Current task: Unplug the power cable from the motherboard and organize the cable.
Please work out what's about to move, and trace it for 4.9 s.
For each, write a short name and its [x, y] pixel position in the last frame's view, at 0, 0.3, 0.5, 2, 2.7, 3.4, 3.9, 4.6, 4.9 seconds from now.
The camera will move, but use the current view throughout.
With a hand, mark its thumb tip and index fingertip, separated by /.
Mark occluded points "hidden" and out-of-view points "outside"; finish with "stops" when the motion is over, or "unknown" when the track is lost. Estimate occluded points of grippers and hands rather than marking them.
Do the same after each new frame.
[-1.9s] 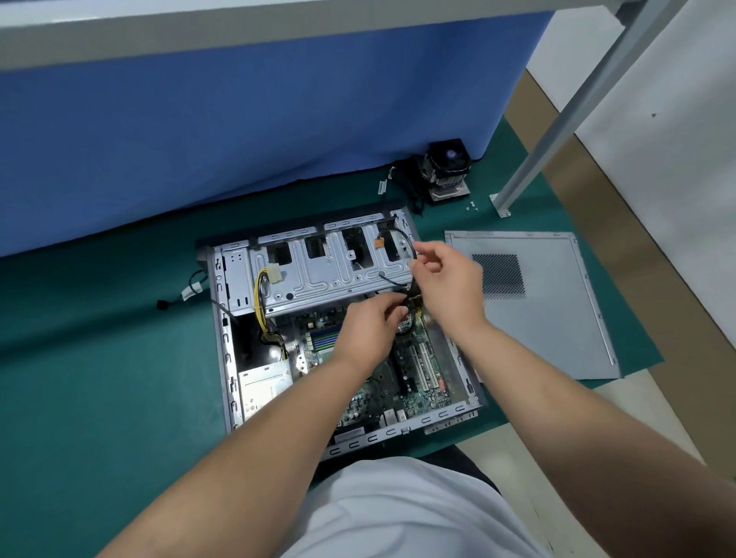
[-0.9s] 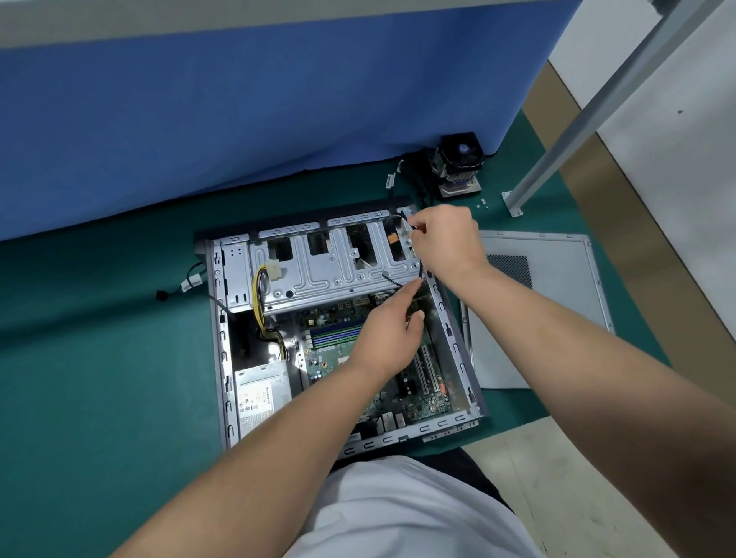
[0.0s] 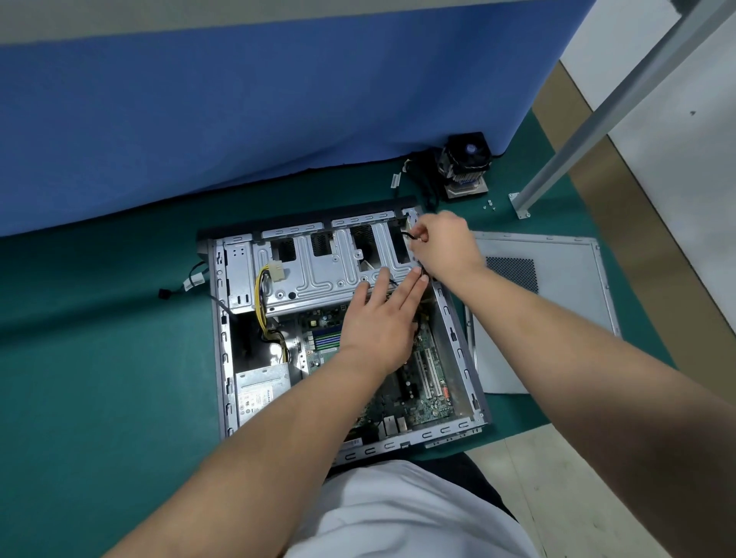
black cable with yellow connector: [422, 330] [422, 330] [422, 330] [422, 330] [415, 314] [388, 267] [377, 247] [361, 248] [366, 255]
left hand: [415, 316]/[418, 269] [414, 322]/[418, 272] [400, 324]/[410, 276] [396, 283]/[396, 265] [410, 311]/[412, 291] [376, 229]/[379, 231] [368, 225]/[373, 227] [348, 238]/[351, 233] [362, 242]/[350, 246]
right hand: [418, 245]/[417, 236] [424, 257]/[439, 253] [429, 255]/[437, 248] [367, 366]/[375, 344] [352, 379]/[363, 342] [375, 284]/[381, 271] [373, 266]/[371, 271] stops

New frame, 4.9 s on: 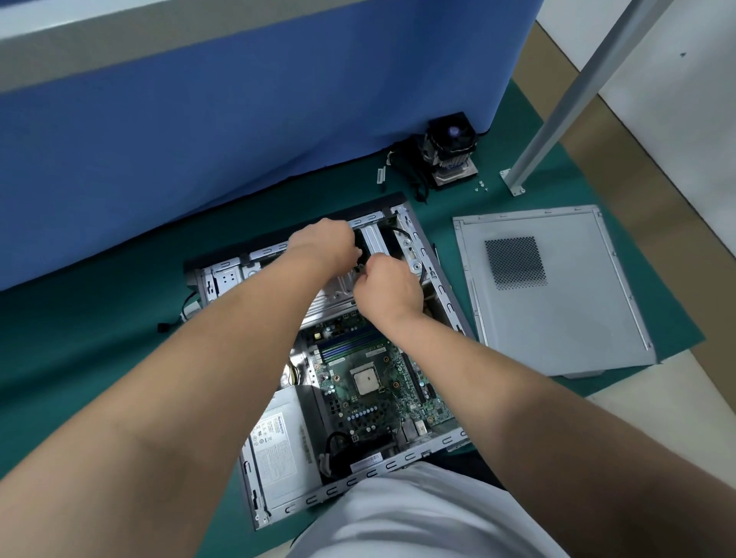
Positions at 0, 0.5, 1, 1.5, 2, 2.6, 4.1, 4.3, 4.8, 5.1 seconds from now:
black cable with yellow connector: [359, 266] [352, 260] [359, 280] stops
power cable with small white four-pin plug: [338, 439] [338, 439] [338, 439] [338, 439] [338, 439] [374, 410] [373, 456] [377, 458] [384, 447] [384, 447]
left hand: [355, 249]/[343, 254] [342, 241]/[340, 248] [339, 277]/[340, 276] [325, 287]/[350, 250] [319, 363]/[334, 344] [368, 412]/[374, 391] [371, 467]/[373, 464] [378, 466]/[382, 460] [336, 329]/[340, 298] [341, 337]/[341, 301]
right hand: [369, 277]/[369, 282] [371, 279]/[362, 285] [381, 273]/[377, 270] [412, 279]/[411, 248] [403, 360]/[401, 354] [387, 432]/[387, 434] [431, 336]/[423, 332] [467, 290]/[458, 289] [465, 309]/[463, 308] [465, 294]/[464, 298]

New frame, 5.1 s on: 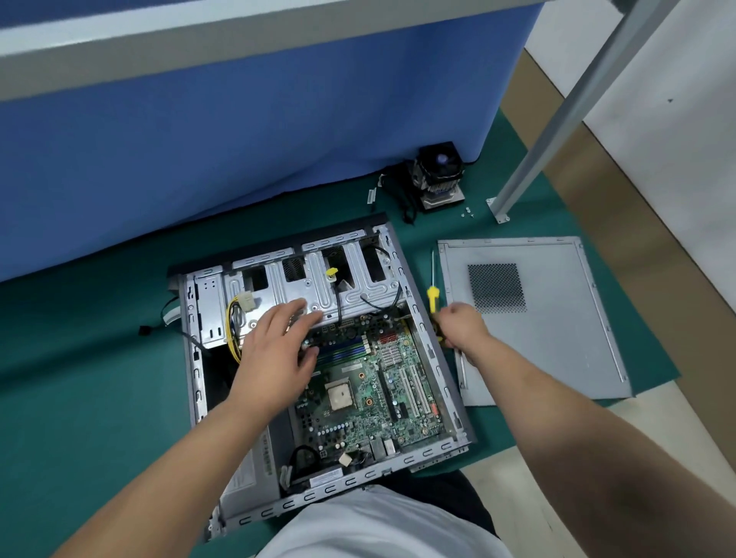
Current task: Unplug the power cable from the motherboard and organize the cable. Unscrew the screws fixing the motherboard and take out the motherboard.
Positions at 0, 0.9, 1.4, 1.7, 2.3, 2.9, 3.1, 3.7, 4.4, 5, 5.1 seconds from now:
green and yellow screwdriver: [434, 299] [318, 354] [286, 369] [279, 370] [278, 369] [265, 364] [264, 372] stops
left hand: [313, 346]/[316, 311] [288, 390]/[287, 380] [231, 381]/[233, 344] stops
right hand: [442, 312]/[440, 317] [318, 338]/[328, 308] [290, 368]/[283, 352] [286, 369]/[277, 355] [287, 368]/[277, 353] [253, 367]/[262, 351] [241, 353]/[268, 334] [248, 363]/[262, 337] [253, 373]/[253, 343] [258, 365]/[264, 344] [253, 363]/[265, 343]

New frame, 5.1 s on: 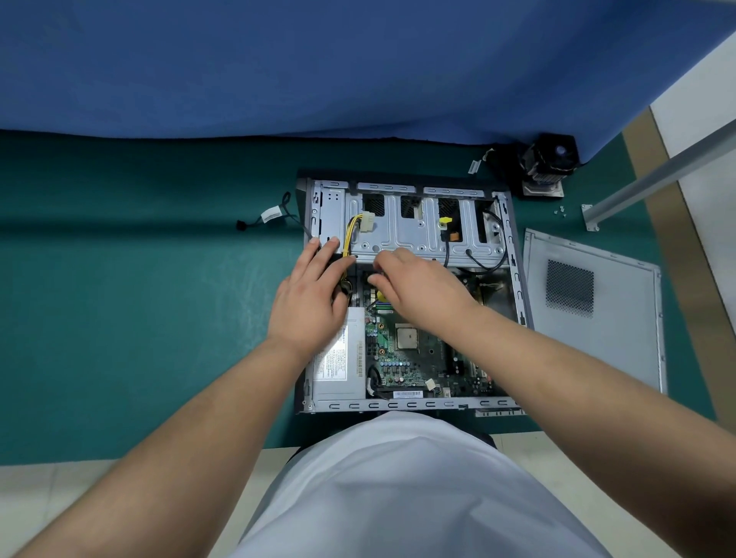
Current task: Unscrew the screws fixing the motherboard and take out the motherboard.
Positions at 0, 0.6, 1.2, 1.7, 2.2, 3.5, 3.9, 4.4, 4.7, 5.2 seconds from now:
green and yellow screwdriver: [378, 293] [386, 284] [389, 282] [388, 295] [395, 291] [383, 294] [386, 288] [391, 294] [390, 294] [422, 257]
left hand: [336, 291]/[347, 256] [338, 288]/[349, 254] [337, 287]/[349, 255] [337, 286]/[350, 254] [337, 286]/[349, 253] [337, 287]/[349, 255] [338, 287]/[349, 255] [338, 286]/[350, 254] [339, 289]/[351, 256] [382, 274]/[380, 278]
right hand: [373, 278]/[381, 265] [383, 286]/[380, 265] [384, 284]/[384, 270] [396, 298]/[389, 283] [408, 294]/[400, 282] [379, 275]/[395, 268] [388, 289]/[386, 271] [406, 298]/[394, 285] [405, 297]/[394, 283] [444, 244]/[456, 227]

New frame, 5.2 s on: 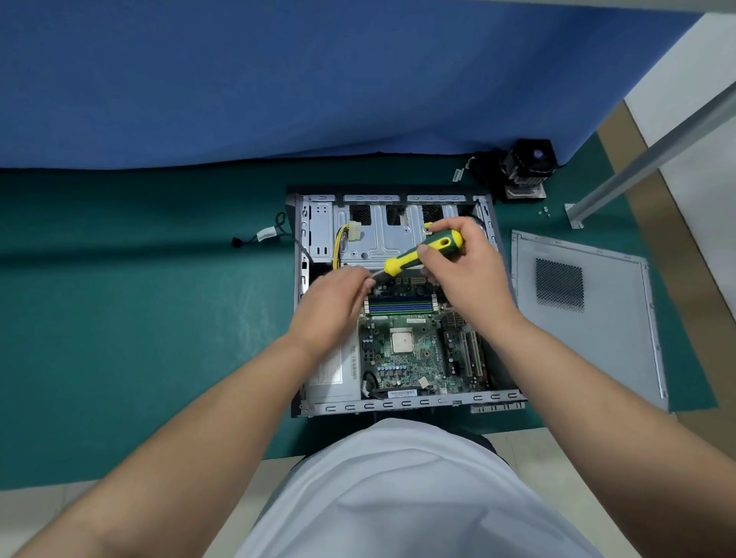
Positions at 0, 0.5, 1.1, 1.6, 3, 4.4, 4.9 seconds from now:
green and yellow screwdriver: [405, 261] [383, 253] [382, 252] [382, 254] [466, 210] [483, 286] [473, 290]
left hand: [369, 280]/[368, 285] [344, 272]/[338, 288] [343, 273]/[340, 288] [343, 275]/[340, 289] [438, 222]/[437, 230] [371, 302]/[369, 270] [369, 302]/[366, 270]
right hand: [423, 246]/[433, 230] [374, 315]/[372, 303] [371, 317]/[366, 308] [386, 315]/[385, 312] [495, 228]/[484, 225] [488, 283]/[491, 253] [479, 287]/[483, 257]

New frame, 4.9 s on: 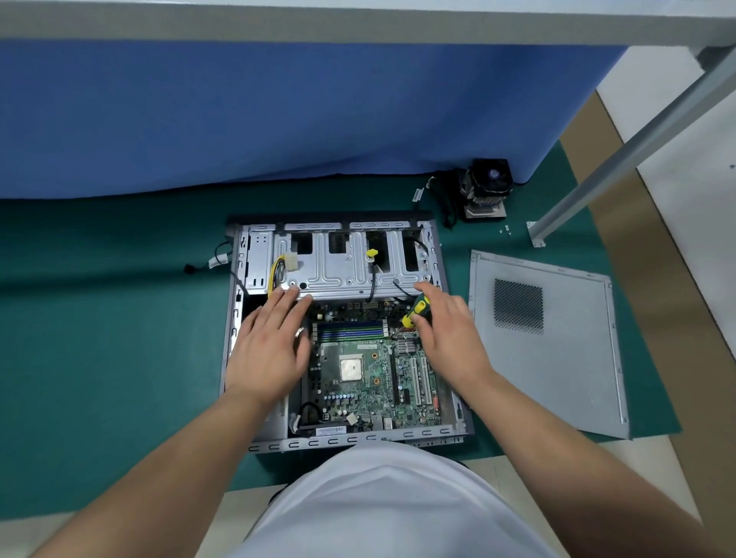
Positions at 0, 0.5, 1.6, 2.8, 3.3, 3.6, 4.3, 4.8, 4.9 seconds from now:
green and yellow screwdriver: [411, 318] [411, 319] [411, 321] [402, 324] [407, 317] [404, 325] [380, 307] [379, 324] [386, 321]
right hand: [416, 315]/[420, 284] [413, 317]/[418, 291] [420, 325]/[412, 308] [408, 319]/[414, 305] [394, 319]/[408, 305] [403, 325]/[402, 305] [378, 323]/[394, 287] [379, 304]/[377, 285] [386, 306]/[385, 290]

